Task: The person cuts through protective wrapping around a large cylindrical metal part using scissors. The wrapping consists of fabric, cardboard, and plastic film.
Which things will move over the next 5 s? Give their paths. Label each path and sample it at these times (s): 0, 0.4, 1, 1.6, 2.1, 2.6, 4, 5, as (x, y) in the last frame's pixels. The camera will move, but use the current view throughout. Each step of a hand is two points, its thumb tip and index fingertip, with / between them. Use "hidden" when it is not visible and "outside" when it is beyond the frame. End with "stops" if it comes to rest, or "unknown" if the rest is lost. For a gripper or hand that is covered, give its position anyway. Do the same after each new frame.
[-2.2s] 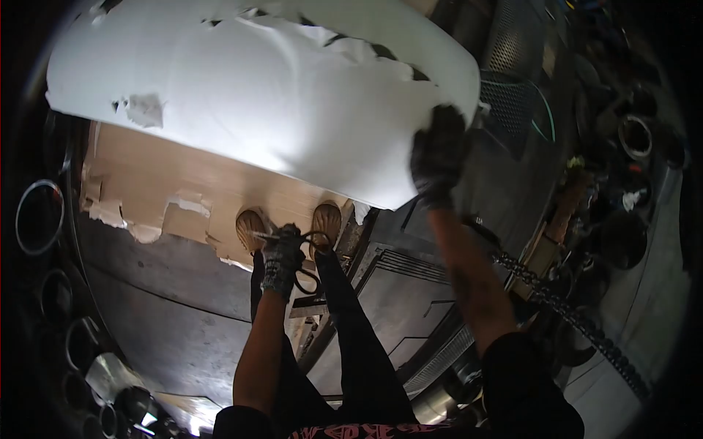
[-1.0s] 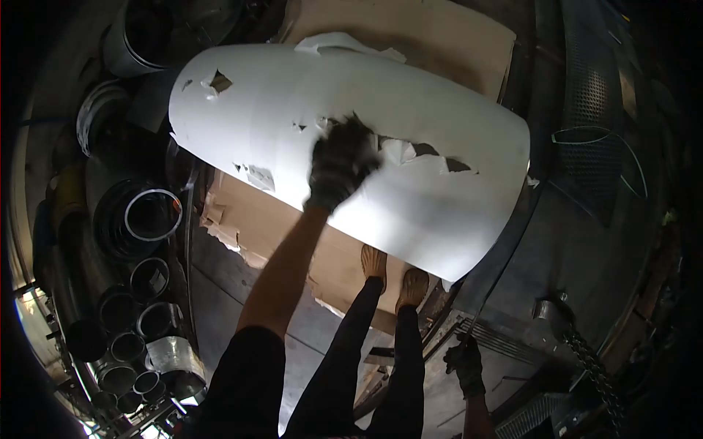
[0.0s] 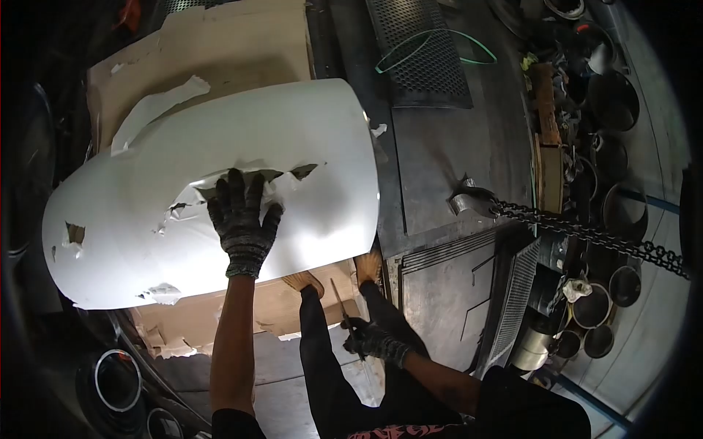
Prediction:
large metal scissors: (346, 318) (376, 314) (442, 244) (407, 232) (403, 244) (393, 242) (377, 252) (370, 255)
left hand: (273, 206)/(254, 175) (378, 179)/(367, 143) (392, 160)/(374, 131) (328, 184)/(341, 165) (333, 183)/(345, 167) (337, 182)/(344, 167) (333, 198)/(334, 186) (364, 169)/(358, 160)
right hand: (346, 347)/(342, 326) (384, 339)/(374, 322) (452, 245)/(444, 239) (411, 229)/(404, 221) (410, 244)/(403, 253) (401, 247)/(394, 252) (386, 257)/(376, 262) (367, 252)/(359, 266)

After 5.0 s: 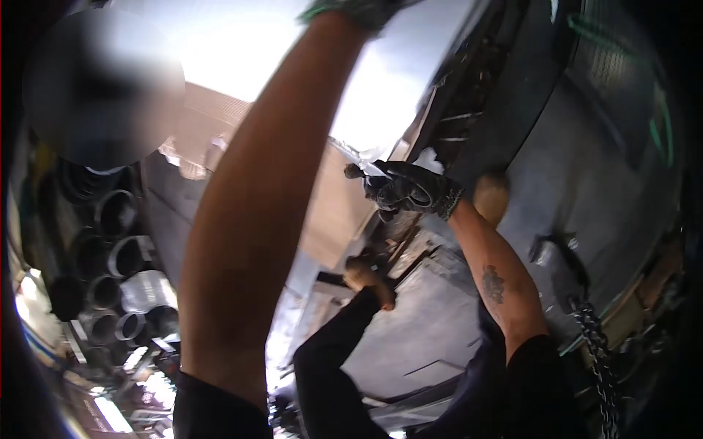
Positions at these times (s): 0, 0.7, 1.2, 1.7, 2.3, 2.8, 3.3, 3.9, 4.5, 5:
large metal scissors: (384, 178) (364, 167) (395, 180) (375, 151) (376, 149) (384, 149) (365, 160) (354, 178) (358, 176) (354, 171)
white protective wrapping sheet: (368, 71) (368, 71) (368, 71) (368, 71) (368, 71) (368, 71) (368, 71) (368, 71) (295, 59) (291, 64)
left hand: outside (357, 183)/(356, 166) (415, 208)/(415, 192) (384, 160)/(400, 145) (371, 178)/(393, 164) (401, 176)/(403, 148) (364, 181)/(354, 168) (327, 139)/(320, 130) (329, 136)/(324, 120) (324, 145)/(320, 122)
right hand: (382, 167)/(355, 181) (374, 191)/(363, 191) (403, 223)/(407, 196) (395, 191)/(380, 169) (414, 186)/(403, 155) (400, 194)/(401, 162) (387, 200)/(388, 168) (377, 211)/(372, 187) (373, 201)/(370, 173) (368, 194)/(369, 170)

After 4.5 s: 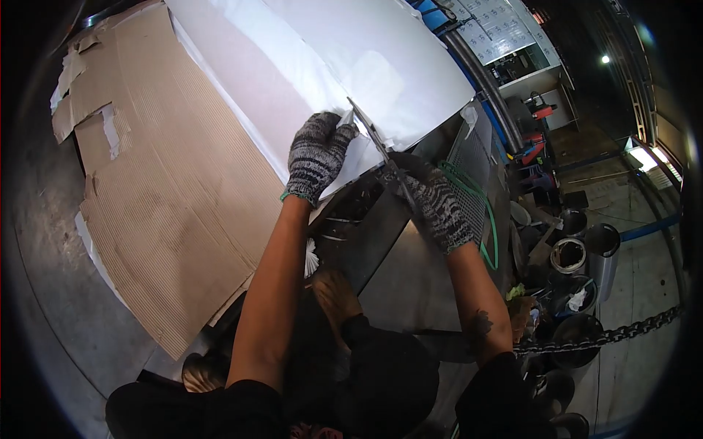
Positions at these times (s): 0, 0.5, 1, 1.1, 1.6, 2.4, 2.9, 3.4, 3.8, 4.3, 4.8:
large metal scissors: (386, 156) (379, 153) (370, 142) (366, 139) (367, 130) (375, 194) (399, 242) (384, 268) (380, 265) (379, 266) (374, 266)
white protective wrapping sheet: (327, 77) (325, 77) (321, 69) (322, 70) (313, 64) (314, 77) (319, 63) (326, 63) (324, 54) (326, 52) (327, 63)
left hand: (347, 128)/(336, 121) (344, 130)/(335, 119) (334, 131)/(329, 126) (329, 137)/(328, 134) (319, 143)/(322, 145) (312, 153)/(311, 154) (376, 104)/(370, 123) (375, 68)/(378, 63) (360, 103)/(376, 77) (353, 108)/(365, 92) (363, 99)/(369, 89)
right hand: (396, 178)/(389, 161) (388, 175)/(389, 158) (379, 170)/(379, 153) (374, 168)/(375, 150) (387, 154)/(369, 155) (387, 223)/(383, 210) (406, 265)/(400, 250) (385, 292)/(385, 274) (378, 294)/(381, 274) (376, 293)/(377, 278) (375, 294)/(375, 274)

